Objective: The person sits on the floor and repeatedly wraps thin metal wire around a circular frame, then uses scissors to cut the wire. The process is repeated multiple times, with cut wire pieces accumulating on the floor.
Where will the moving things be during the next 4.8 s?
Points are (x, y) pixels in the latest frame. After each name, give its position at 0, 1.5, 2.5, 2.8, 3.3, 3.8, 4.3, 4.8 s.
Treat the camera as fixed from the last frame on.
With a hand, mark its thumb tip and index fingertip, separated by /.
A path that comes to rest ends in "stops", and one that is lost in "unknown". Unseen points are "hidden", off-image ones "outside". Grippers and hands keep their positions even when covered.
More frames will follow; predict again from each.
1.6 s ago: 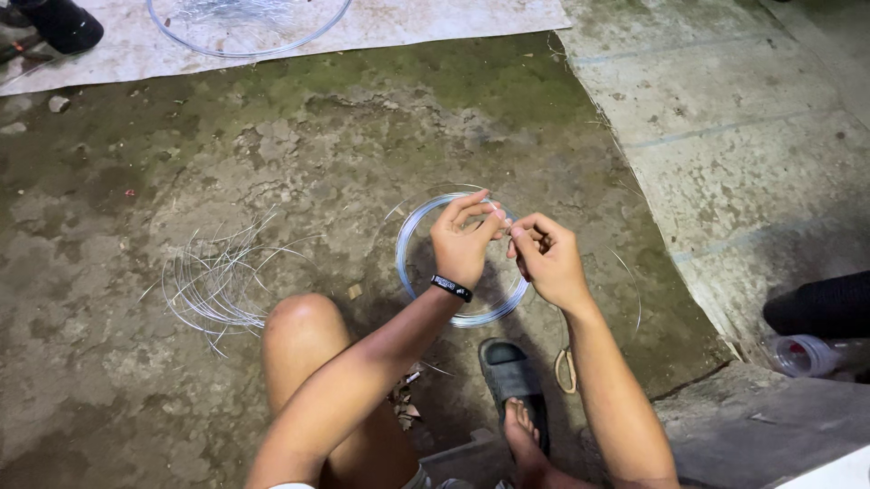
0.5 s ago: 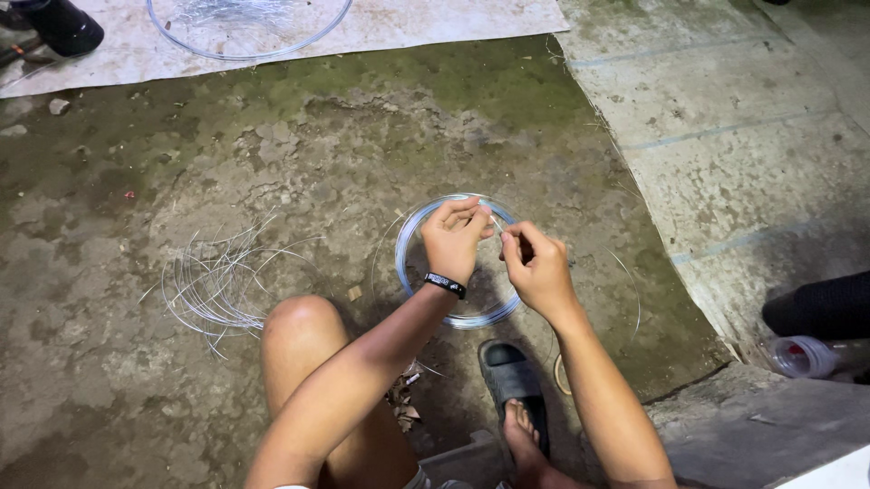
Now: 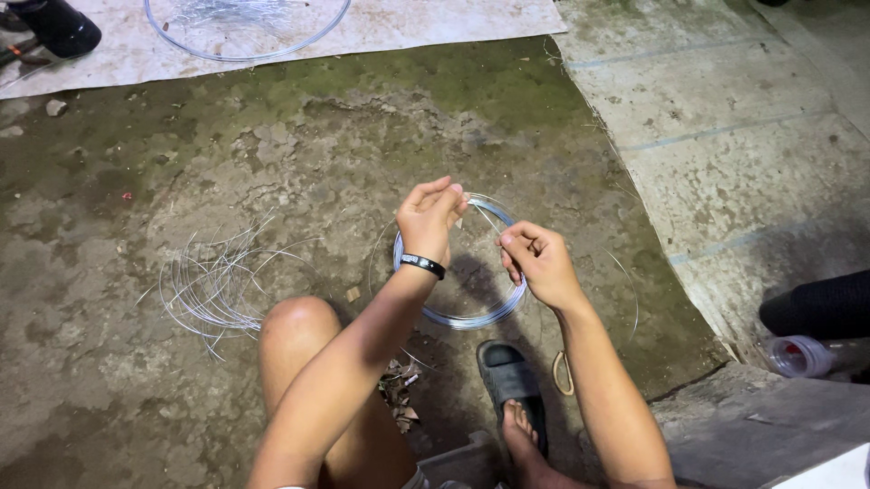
left hand: (453, 190)/(448, 180) (504, 236)/(503, 238) (455, 197)/(461, 201) (499, 231)/(501, 232) (466, 207)/(468, 208) (491, 226)/(492, 230) (459, 204)/(460, 205) (488, 230)/(488, 231)

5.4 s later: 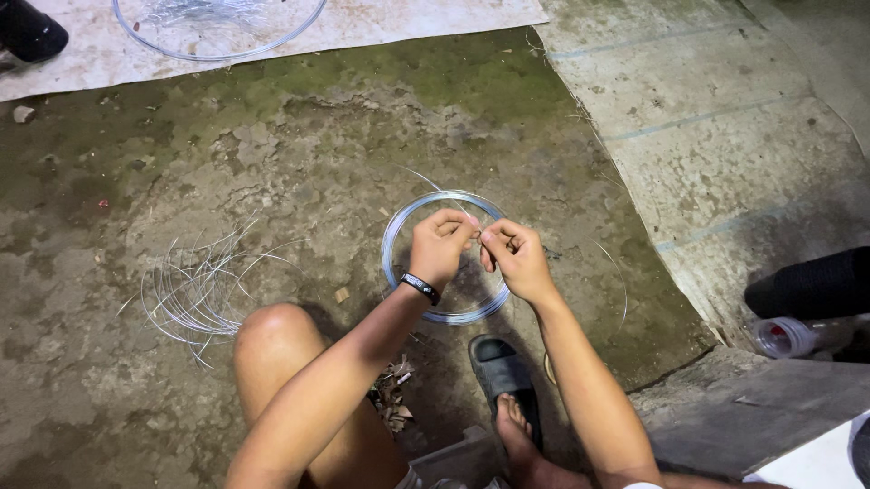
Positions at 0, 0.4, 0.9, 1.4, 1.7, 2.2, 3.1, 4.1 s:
short guide length of wire: (451, 200) (459, 213) (459, 211) (467, 245) hidden hidden hidden hidden
left hand: (471, 222)/(472, 220) (461, 213)/(461, 215) (460, 213)/(462, 215) (470, 251)/(464, 239) (467, 264)/(459, 265) (464, 286)/(461, 285) (460, 278)/(461, 279) (471, 285)/(468, 291)
right hand: (484, 234)/(482, 243) (486, 234)/(483, 243) (486, 235)/(484, 243) (479, 253)/(478, 261) (475, 274)/(485, 278) (475, 286)/(484, 290) (477, 278)/(480, 285) (484, 287)/(485, 287)

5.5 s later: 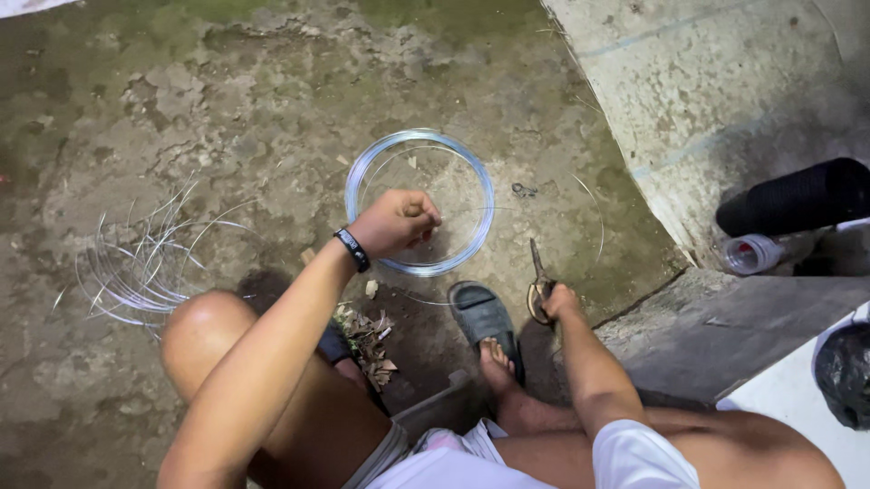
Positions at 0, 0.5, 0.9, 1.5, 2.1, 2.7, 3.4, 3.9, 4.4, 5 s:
metal scissors: (541, 283) (549, 229) (636, 122) (445, 236) (445, 210) (446, 211) (446, 212) (445, 211) (444, 211) (458, 208)
left hand: (433, 218)/(433, 223) (431, 221)/(433, 219) (429, 212)/(431, 212) (409, 178)/(415, 177) (424, 197)/(427, 198) (432, 200)/(432, 206) (430, 199)/(428, 203) (426, 198)/(425, 200) (425, 196)/(422, 197) (423, 189)/(419, 188)
right hand: (538, 303)/(551, 291) (552, 231)/(566, 239) (596, 133)/(592, 129) (438, 258)/(428, 258) (438, 228)/(422, 216) (443, 231)/(424, 214) (440, 226)/(429, 230) (430, 220)/(425, 225) (435, 231)/(427, 231) (440, 222)/(443, 224)

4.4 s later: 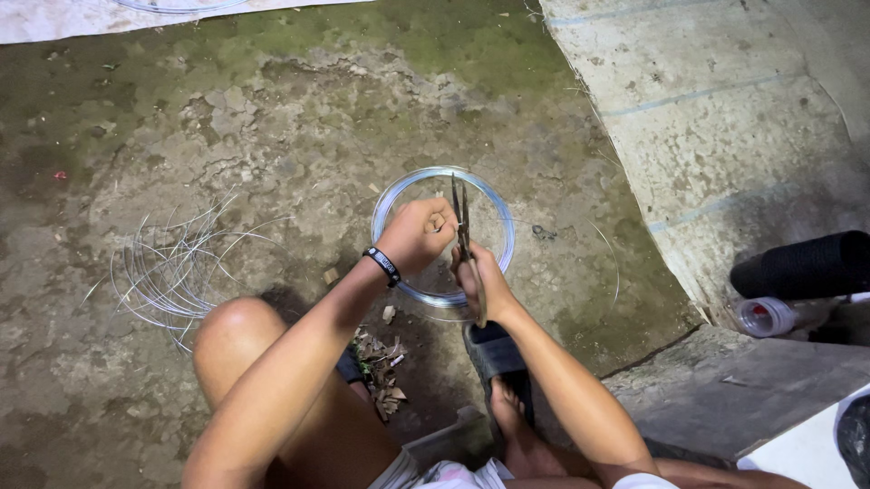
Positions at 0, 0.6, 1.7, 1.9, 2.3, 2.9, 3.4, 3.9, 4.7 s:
metal scissors: (465, 242) (478, 240) (508, 224) (508, 225) (530, 222) (509, 236) (494, 228) (527, 234) (547, 310)
thin cut wire piece: hidden (452, 216) (470, 237) (470, 237) (342, 255) (216, 273) hidden hidden hidden
left hand: (453, 226)/(449, 226) (451, 219)/(447, 218) (470, 236)/(464, 239) (471, 235)/(466, 240) (424, 198)/(421, 189) (234, 299)/(242, 286) (303, 185)/(294, 182) (443, 223)/(441, 237) (411, 205)/(412, 229)
right hand: (456, 260)/(449, 260) (461, 252)/(464, 254) (478, 233)/(479, 237) (479, 233)/(480, 238) (505, 224)/(503, 230) (495, 241)/(494, 243) (478, 238)/(476, 244) (511, 238)/(507, 246) (502, 291)/(506, 292)

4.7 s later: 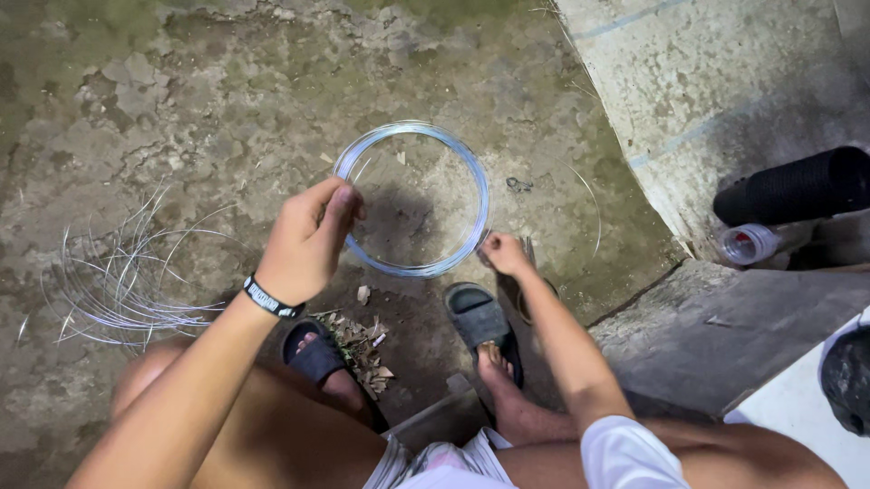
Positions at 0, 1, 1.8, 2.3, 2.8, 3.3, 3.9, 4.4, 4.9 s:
coil of silver wire: (411, 198) (406, 187) (403, 190) (412, 193) (395, 201) stops
short guide length of wire: (356, 178) (359, 171) (355, 176) (348, 161) (344, 119) (318, 77) (317, 82) (344, 112) (342, 126)
left hand: (348, 191)/(355, 217) (344, 189)/(352, 212) (342, 190)/(350, 212) (341, 185)/(352, 199) (349, 129)/(366, 130) (329, 92)/(348, 86) (334, 109)/(355, 106) (354, 127)/(375, 123) (344, 127)/(364, 115)
right hand: (479, 245)/(484, 245) (481, 217)/(490, 216) (495, 215)/(497, 210) (486, 204)/(486, 202) (392, 210)/(391, 204) (383, 229)/(380, 224) (384, 226)/(375, 223) (385, 221)/(380, 225) (379, 233)/(371, 229)

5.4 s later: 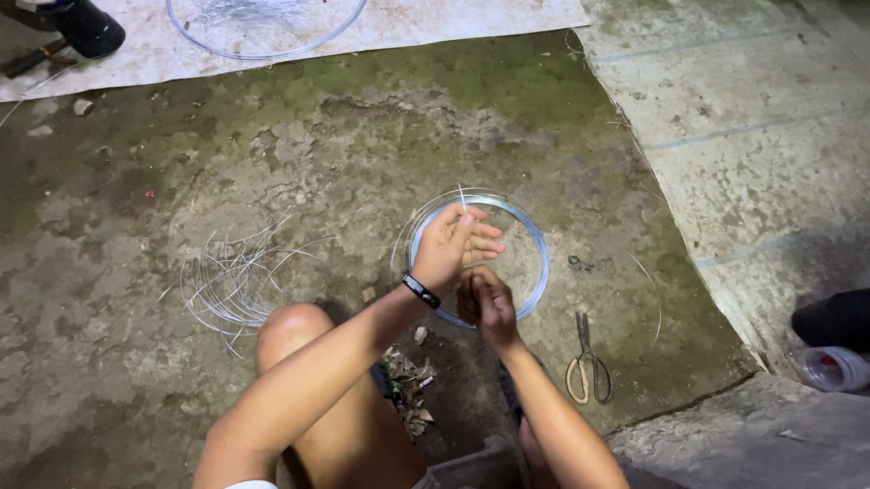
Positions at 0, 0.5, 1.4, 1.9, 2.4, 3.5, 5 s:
short guide length of wire: (465, 212) (445, 222) (460, 216) (451, 225) (445, 215) (444, 219) (481, 237)
left hand: (468, 215)/(483, 216) (433, 192)/(447, 193) (473, 235)/(482, 239) (431, 183)/(442, 187) (431, 178)/(442, 179) (431, 181)/(428, 166) (478, 229)/(482, 219)
right hand: (479, 277)/(462, 286) (464, 286)/(454, 292) (481, 264)/(472, 266) (474, 274)/(468, 277) (472, 280)/(467, 280) (461, 284)/(456, 289) (482, 268)/(479, 268)

